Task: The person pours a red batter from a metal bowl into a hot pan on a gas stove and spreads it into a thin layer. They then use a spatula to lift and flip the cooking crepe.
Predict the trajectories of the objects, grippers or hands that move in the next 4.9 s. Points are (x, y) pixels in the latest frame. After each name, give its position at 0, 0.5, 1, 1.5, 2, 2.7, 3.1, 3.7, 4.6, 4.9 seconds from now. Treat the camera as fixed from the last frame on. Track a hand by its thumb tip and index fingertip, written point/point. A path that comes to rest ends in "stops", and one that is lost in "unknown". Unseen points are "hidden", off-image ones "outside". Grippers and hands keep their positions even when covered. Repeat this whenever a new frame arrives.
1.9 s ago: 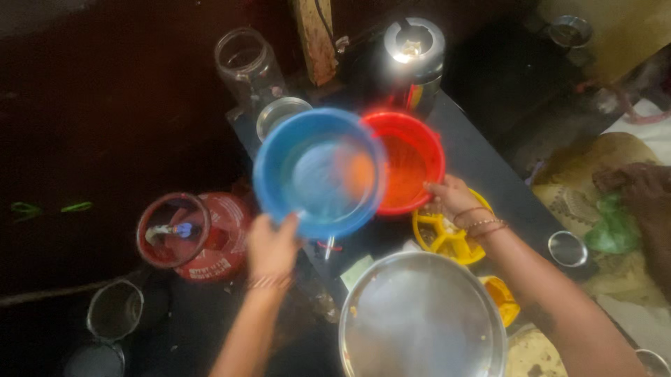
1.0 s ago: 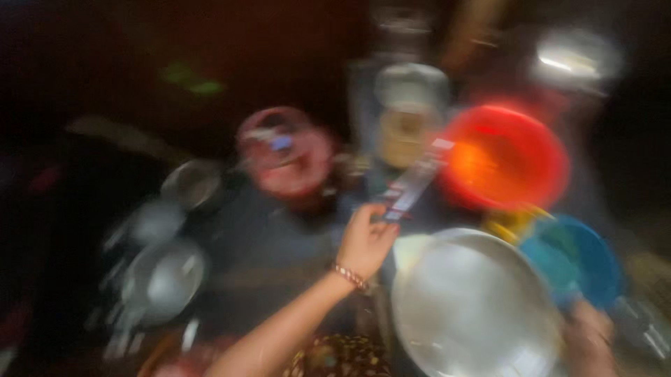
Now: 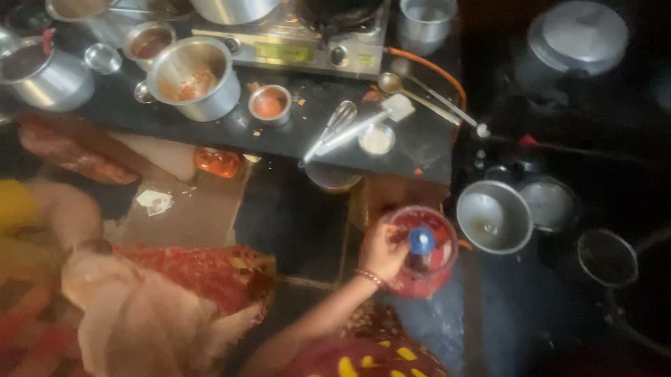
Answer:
small steel batter bowl: (269, 105) (269, 105) (269, 105) (269, 105) (269, 105) (269, 105) (269, 105) (269, 105) (185, 84) (193, 68)
black frying pan: (341, 10) (341, 10) (341, 10) (341, 10) outside outside outside outside outside outside
left hand: (409, 240)/(398, 227) (260, 187)/(250, 179) (192, 161)/(184, 159) (194, 141)/(195, 151) (186, 138)/(185, 145) (170, 147)/(170, 153) (193, 148)/(192, 155) (192, 136)/(200, 152) (192, 136)/(185, 141) (183, 126)/(186, 135)
right hand: (491, 296)/(500, 287) (349, 215)/(346, 194) (273, 154)/(285, 147) (270, 126)/(277, 129) (266, 8)/(263, 20) (300, 26)/(301, 36) (311, 12)/(312, 28) outside/(315, 11) (321, 17)/(321, 34) (316, 16)/(317, 29)

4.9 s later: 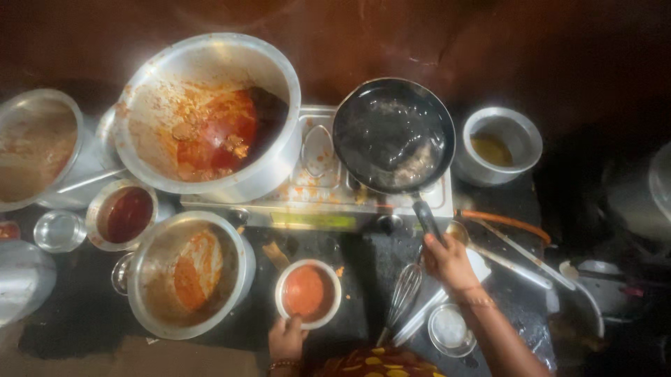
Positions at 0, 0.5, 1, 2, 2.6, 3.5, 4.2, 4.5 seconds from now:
small steel batter bowl: (308, 293) (319, 258) (324, 233) (394, 241) (398, 227) (361, 189) (375, 114) (378, 108)
left hand: (298, 312)/(300, 316) (298, 277)/(302, 279) (298, 255)/(301, 250) (371, 265)/(375, 269) (318, 282)/(324, 278) (331, 187)/(332, 185) (357, 110)/(355, 107) (362, 106)/(359, 103)
right hand: (424, 231)/(426, 242) (426, 232)/(427, 243) (410, 234)/(409, 244) (438, 252)/(436, 269) (435, 235)/(439, 254) (440, 230)/(436, 235) (427, 242)/(418, 251) (432, 248)/(421, 252)

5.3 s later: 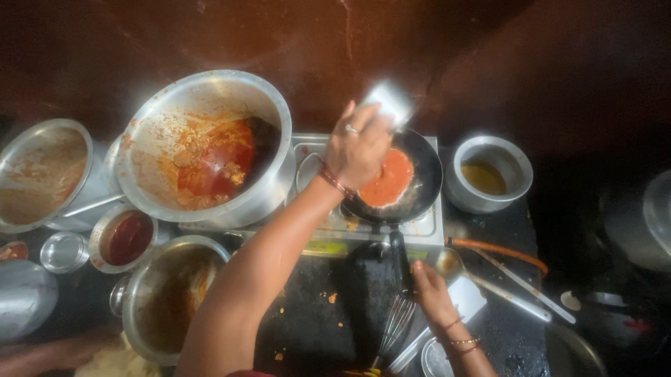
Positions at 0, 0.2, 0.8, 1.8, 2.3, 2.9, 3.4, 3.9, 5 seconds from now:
small steel batter bowl: (386, 108) (400, 122) (406, 127) (406, 119) (404, 119) (400, 117) (402, 123) (405, 127) (413, 123)
left hand: (391, 138)/(387, 138) (400, 156)/(398, 157) (404, 166)/(409, 166) (402, 159)/(407, 158) (403, 159)/(410, 155) (398, 152)/(398, 153) (399, 160)/(401, 158) (402, 166)/(405, 162) (407, 159)/(412, 157)
right hand: (418, 265)/(408, 267) (416, 262)/(406, 265) (396, 251)/(397, 263) (399, 263)/(402, 271) (399, 263)/(401, 271) (406, 264)/(406, 267) (409, 259)/(412, 267) (407, 259)/(408, 265) (411, 262)/(411, 269)

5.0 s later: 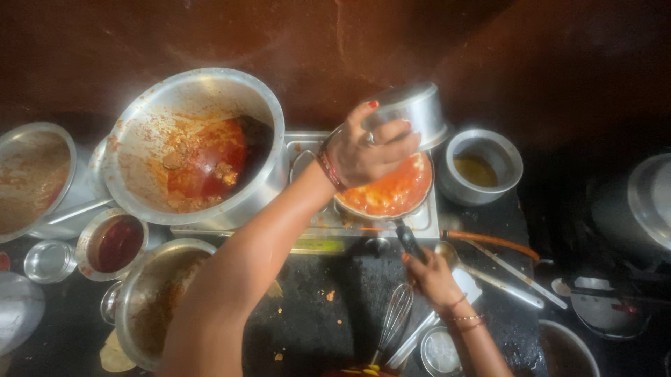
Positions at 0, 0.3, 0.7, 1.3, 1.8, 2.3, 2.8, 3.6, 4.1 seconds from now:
small steel batter bowl: (405, 117) (404, 119) (405, 117) (400, 114) (401, 123) (356, 141) (325, 267) (304, 317) (307, 322)
black frying pan: (382, 174) (384, 181) (385, 183) (388, 184) (389, 186) (386, 176) (376, 180) (375, 174) (371, 177)
left hand: (399, 154)/(404, 152) (397, 155)/(399, 152) (397, 148)/(402, 146) (388, 143)/(390, 143) (391, 159)/(390, 158) (346, 141)/(340, 150) (305, 271)/(302, 275) (341, 295)/(323, 292) (363, 253)/(368, 267)
right hand: (405, 257)/(405, 263) (412, 261)/(413, 267) (415, 264)/(415, 270) (417, 267)/(417, 263) (416, 271)/(416, 274) (405, 266)/(407, 269) (391, 261)/(394, 268) (403, 257)/(386, 258) (374, 258)/(381, 254)

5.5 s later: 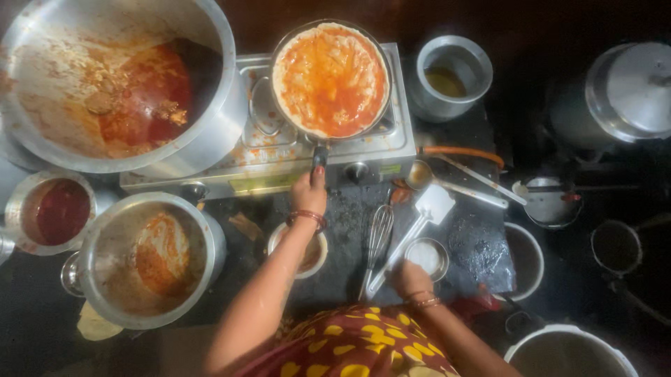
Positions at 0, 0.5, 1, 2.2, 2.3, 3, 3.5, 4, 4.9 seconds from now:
black frying pan: (330, 81) (338, 86) (342, 86) (341, 83) (339, 82) (339, 85) (332, 79) (330, 77) (363, 81)
steel spatula: (411, 236) (410, 237) (415, 234) (481, 224) (487, 200) (435, 145) (448, 129) (454, 131) (465, 122)
left hand: (321, 167)/(320, 182) (324, 167)/(326, 185) (324, 162)/(327, 179) (324, 161)/(325, 176) (322, 164)/(322, 178) (331, 165)/(334, 181) (323, 171)/(321, 182) (321, 169)/(323, 180) (322, 171)/(327, 188)
right hand: (386, 272)/(398, 275) (370, 266)/(397, 263) (389, 267)/(406, 264) (464, 270)/(467, 265) (468, 251)/(473, 247) (456, 199)/(455, 176) (471, 188)/(479, 173) (479, 195)/(488, 178) (482, 184)/(493, 174)

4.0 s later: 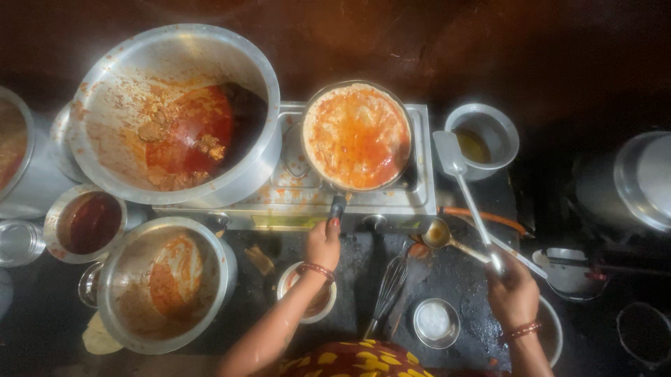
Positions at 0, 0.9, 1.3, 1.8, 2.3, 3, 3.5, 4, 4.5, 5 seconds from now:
black frying pan: (356, 136) (385, 144) (377, 148) (391, 132) (385, 133) (392, 167) (382, 185) (364, 181) (342, 164) (341, 144)
steel spatula: (469, 199) (479, 192) (471, 185) (482, 181) (475, 184) (463, 187) (460, 185) (462, 189) (464, 190) (467, 190)
left hand: (336, 220)/(336, 230) (336, 222)/(339, 238) (332, 220)/(334, 237) (356, 203)/(357, 220) (358, 208)/(361, 224) (355, 239)/(356, 256) (341, 256)/(343, 274) (328, 260)/(329, 277) (317, 250)/(318, 266) (321, 232)/(321, 243)
right hand: (487, 269)/(498, 253) (491, 259)/(503, 251) (482, 253)/(493, 241) (493, 255)/(508, 243) (486, 254)/(500, 243) (479, 254)/(487, 241) (478, 249)/(488, 241) (478, 254)/(488, 241) stops

